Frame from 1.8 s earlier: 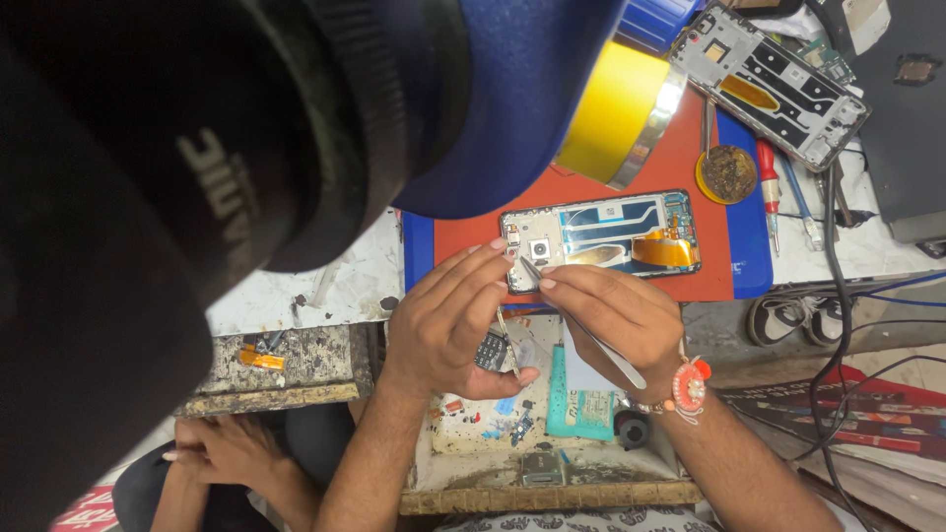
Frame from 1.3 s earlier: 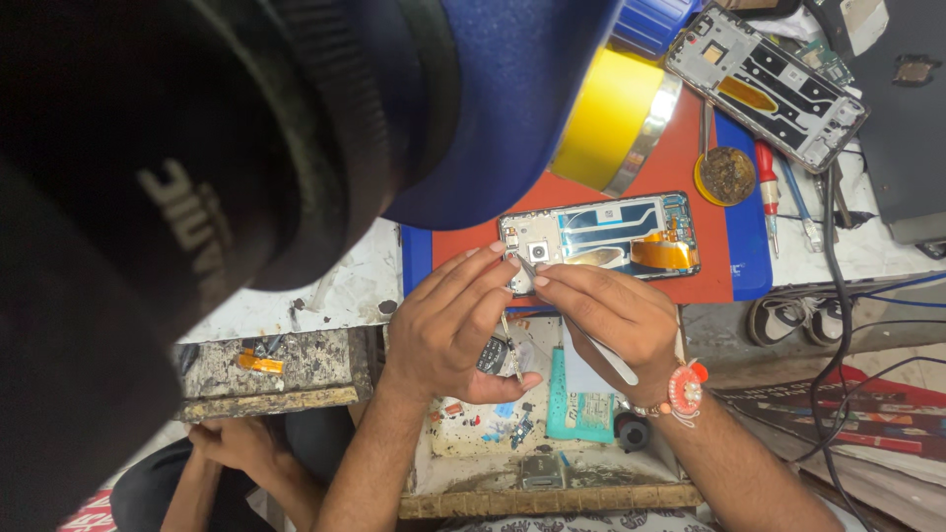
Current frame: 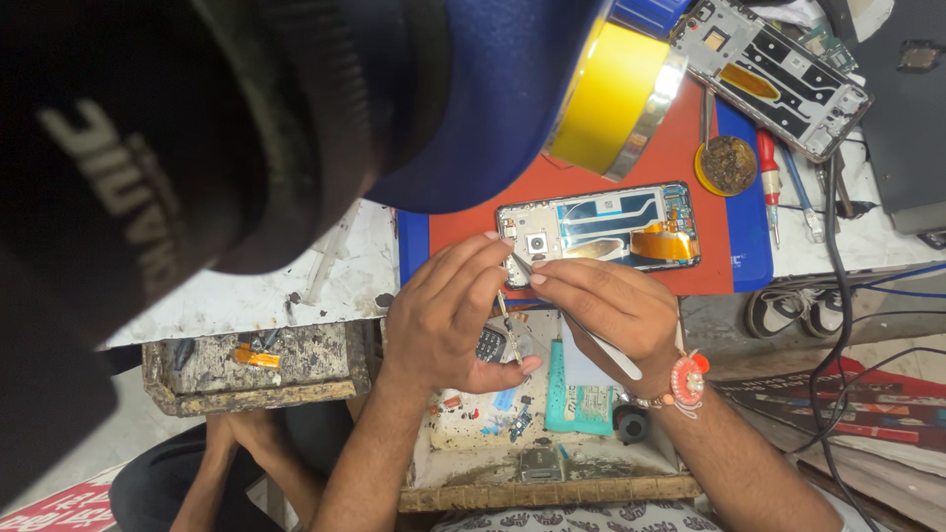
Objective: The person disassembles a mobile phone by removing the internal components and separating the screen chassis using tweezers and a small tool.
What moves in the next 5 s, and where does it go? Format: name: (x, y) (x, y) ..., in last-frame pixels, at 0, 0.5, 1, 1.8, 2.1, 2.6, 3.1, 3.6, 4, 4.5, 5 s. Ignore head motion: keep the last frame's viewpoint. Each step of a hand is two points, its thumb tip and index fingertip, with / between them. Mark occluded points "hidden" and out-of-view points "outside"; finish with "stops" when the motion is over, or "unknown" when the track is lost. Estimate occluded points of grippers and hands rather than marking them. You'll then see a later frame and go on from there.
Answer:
metal tweezers: (579, 319) (580, 319) (582, 320) (579, 309) (576, 308) (577, 307) (578, 305) (629, 305) (685, 179) (638, 104) (628, 142)
phone motherboard: (507, 325) (500, 328) (510, 328) (499, 331) (498, 333) (510, 334) (507, 334) (506, 330) (490, 323) (475, 298) (513, 329)
left hand: (546, 357)/(502, 274) (543, 359)/(496, 269) (547, 362)/(507, 273) (541, 365)/(495, 270) (543, 370)/(500, 273) (550, 367)/(507, 271) (547, 371)/(508, 269) (546, 362)/(502, 268) (526, 362)/(492, 266) (491, 350)/(470, 233) (538, 384)/(485, 275)
right hand: (558, 297)/(539, 278) (567, 292)/(539, 274) (557, 294)/(540, 277) (547, 279)/(541, 262) (547, 279)/(538, 263) (549, 283)/(536, 261) (544, 281)/(537, 261) (570, 277)/(583, 258) (700, 208)/(718, 213) (630, 114)/(642, 92) (622, 269)/(622, 254)

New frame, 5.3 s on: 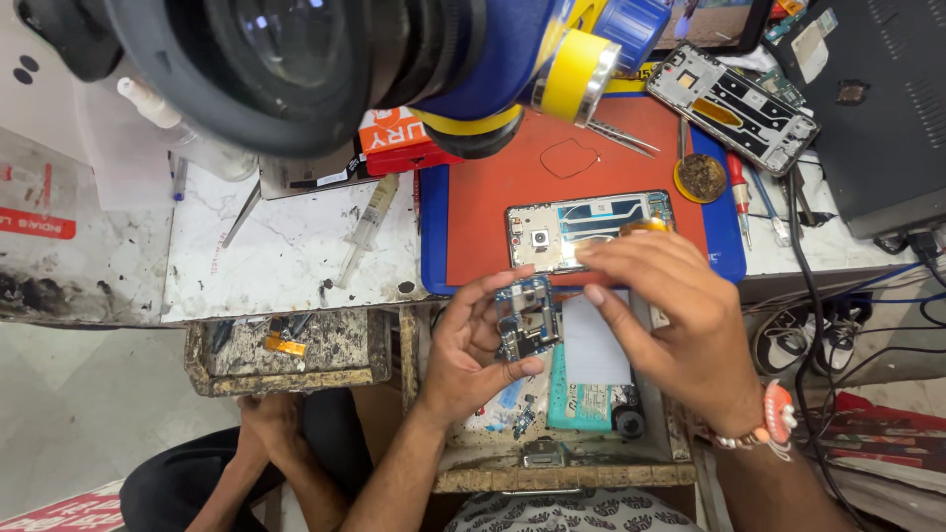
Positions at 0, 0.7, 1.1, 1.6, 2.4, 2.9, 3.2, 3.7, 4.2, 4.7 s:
phone motherboard: (526, 316) (522, 306) (529, 306) (529, 309) (532, 318) (538, 312) (530, 238) (532, 236) (589, 211) (590, 229)
left hand: (540, 366)/(510, 276) (548, 348)/(508, 263) (552, 349)/(515, 264) (553, 348)/(518, 265) (545, 371)/(516, 280) (549, 370)/(513, 265) (523, 306)/(498, 258) (523, 306)/(502, 257) (526, 271)/(502, 194) (543, 244)/(539, 169)
right hand: (590, 291)/(587, 258) (584, 216)/(561, 201) (594, 212)/(564, 204) (581, 187)/(579, 176) (560, 373)/(543, 260) (567, 350)/(575, 265) (555, 276)/(554, 196) (557, 273)/(558, 195) (608, 253)/(630, 175) (609, 270)/(629, 198)

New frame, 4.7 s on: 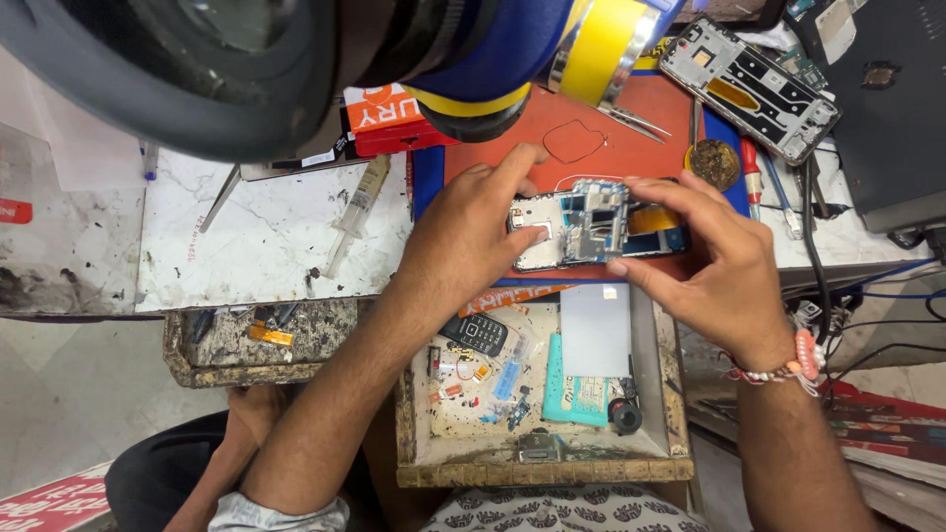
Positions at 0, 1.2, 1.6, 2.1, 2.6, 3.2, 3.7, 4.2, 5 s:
phone motherboard: (594, 222) (540, 236) (545, 242) (545, 240) (541, 235) (535, 238) stops
left hand: (544, 236)/(542, 156) (537, 243)/(537, 187) (545, 245)/(553, 183) (551, 236)/(564, 166) (537, 233)/(543, 163) (526, 291)/(513, 234) (526, 293)/(509, 246) (526, 281)/(506, 220) (520, 281)/(509, 245)
right hand: (612, 265)/(637, 189) (565, 283)/(560, 208) (567, 278)/(556, 205) (566, 272)/(557, 206) (567, 272)/(554, 220) (567, 279)/(551, 231) (571, 276)/(555, 234) (566, 275)/(555, 235) (569, 277)/(536, 219)

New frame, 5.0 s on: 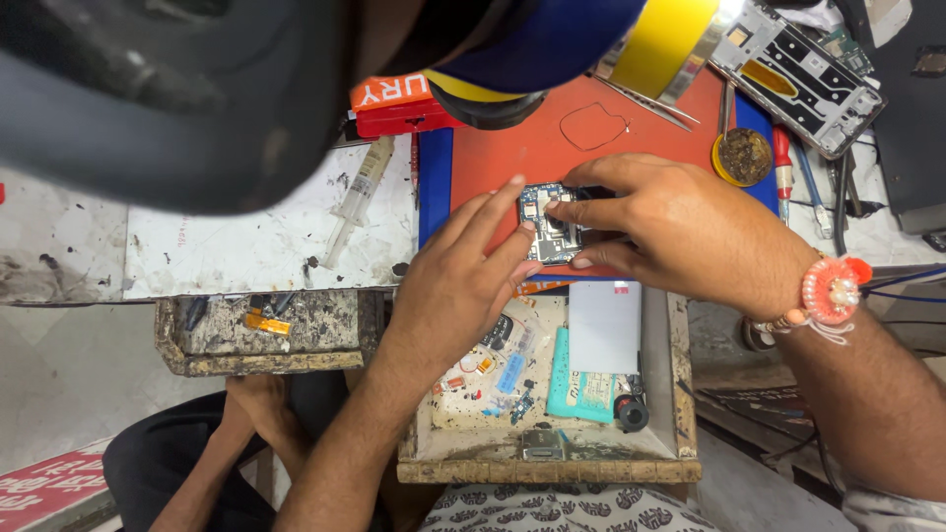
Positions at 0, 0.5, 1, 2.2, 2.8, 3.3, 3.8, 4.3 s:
open phone chassis with orange flex cable: (606, 228) (610, 219) (608, 224) (613, 218) (605, 212) (609, 221) (604, 224) (617, 291)
phone motherboard: (550, 223) (551, 225) (549, 222) (552, 223) (545, 219) (547, 223) (548, 224) (564, 243)
left hand: (534, 271)/(523, 233) (545, 273)/(531, 206) (539, 259)/(522, 188) (513, 262)/(508, 173) (532, 270)/(515, 174) (539, 251)/(512, 177) (538, 259)/(514, 183) (547, 277)/(539, 227)
right hand: (587, 270)/(555, 207) (581, 268)/(562, 130) (596, 274)/(584, 217) (627, 263)/(535, 248) (604, 274)/(548, 226) (596, 272)/(570, 154) (570, 231)/(557, 198) (607, 263)/(589, 227)

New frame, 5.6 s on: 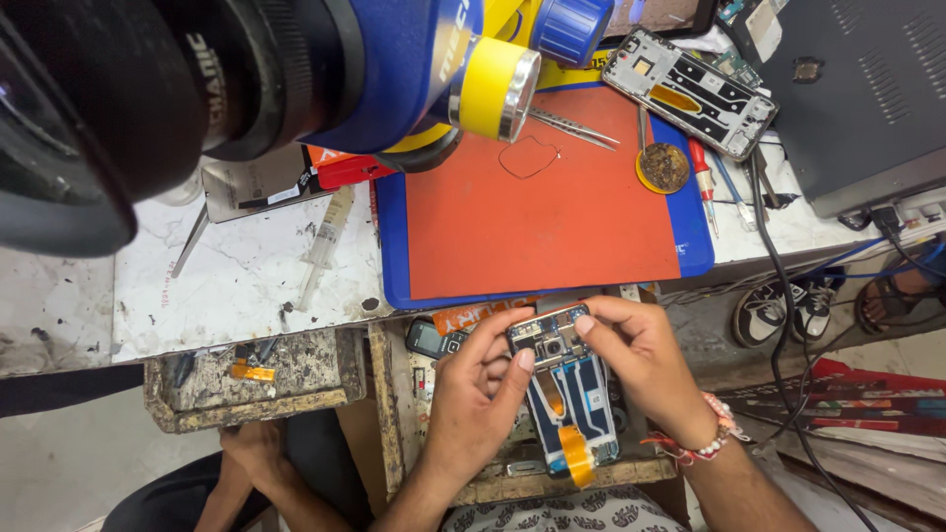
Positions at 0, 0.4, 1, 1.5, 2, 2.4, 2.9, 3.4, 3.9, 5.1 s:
open phone chassis with orange flex cable: (566, 389) (536, 363) (524, 344) (529, 347) (529, 343) (534, 346) (547, 349) (556, 358) (559, 363) (562, 374)
phone motherboard: (551, 338) (500, 308) (485, 297) (479, 301) (482, 297) (499, 301) (518, 312) (525, 316) (535, 322) (540, 329)
left hand: (531, 359)/(530, 315) (480, 328)/(471, 289) (469, 322)/(453, 284) (489, 336)/(453, 281) (491, 334)/(454, 276) (507, 339)/(474, 276) (521, 355)/(498, 291) (527, 356)/(503, 290) (536, 358)/(515, 292) (530, 361)/(493, 283)
right hand: (579, 325)/(557, 321) (585, 348)/(582, 292) (592, 387)/(586, 328) (618, 356)/(587, 332) (612, 362)/(584, 330) (604, 371)/(590, 357) (593, 356)/(597, 352) (577, 335)/(583, 311) (581, 340)/(588, 320) (595, 350)/(601, 327)

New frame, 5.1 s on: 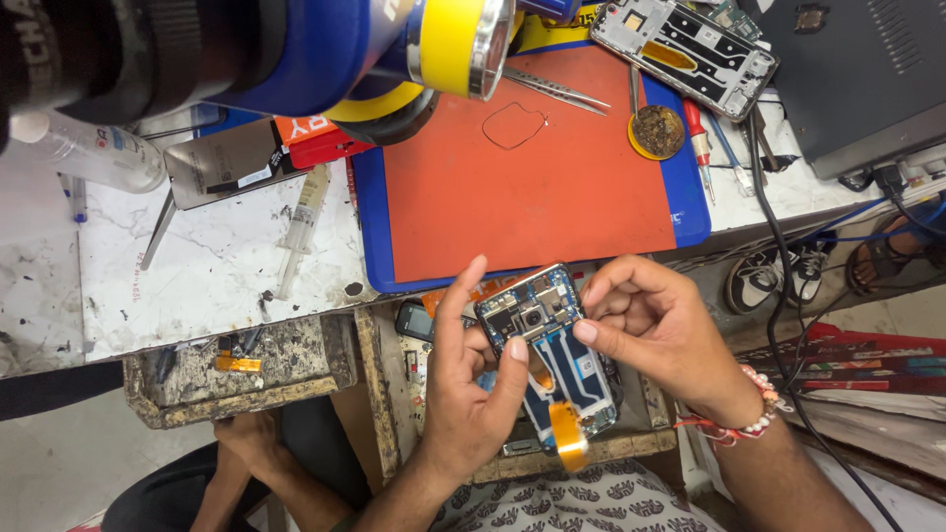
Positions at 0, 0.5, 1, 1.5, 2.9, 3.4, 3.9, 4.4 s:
metal tweezers: (554, 90) (554, 90) (554, 90) (563, 88) (567, 186) (574, 175) stops
open phone chassis with orange flex cable: (553, 356) (553, 266) (529, 234) (534, 226) stops
phone motherboard: (529, 310) (494, 247) (473, 233) stops
left hand: (519, 344)/(478, 264) (501, 301)/(463, 239) (518, 281)/(464, 166) (516, 279)/(463, 175) (519, 277)/(456, 171) (519, 277)/(467, 184) (517, 275)/(476, 198) (515, 276)/(481, 199)
right hand: (586, 330)/(593, 306) (552, 228)/(544, 206) (504, 209)/(497, 190) (594, 100)/(592, 88) (533, 209)/(513, 191) (535, 203)/(520, 187) stops

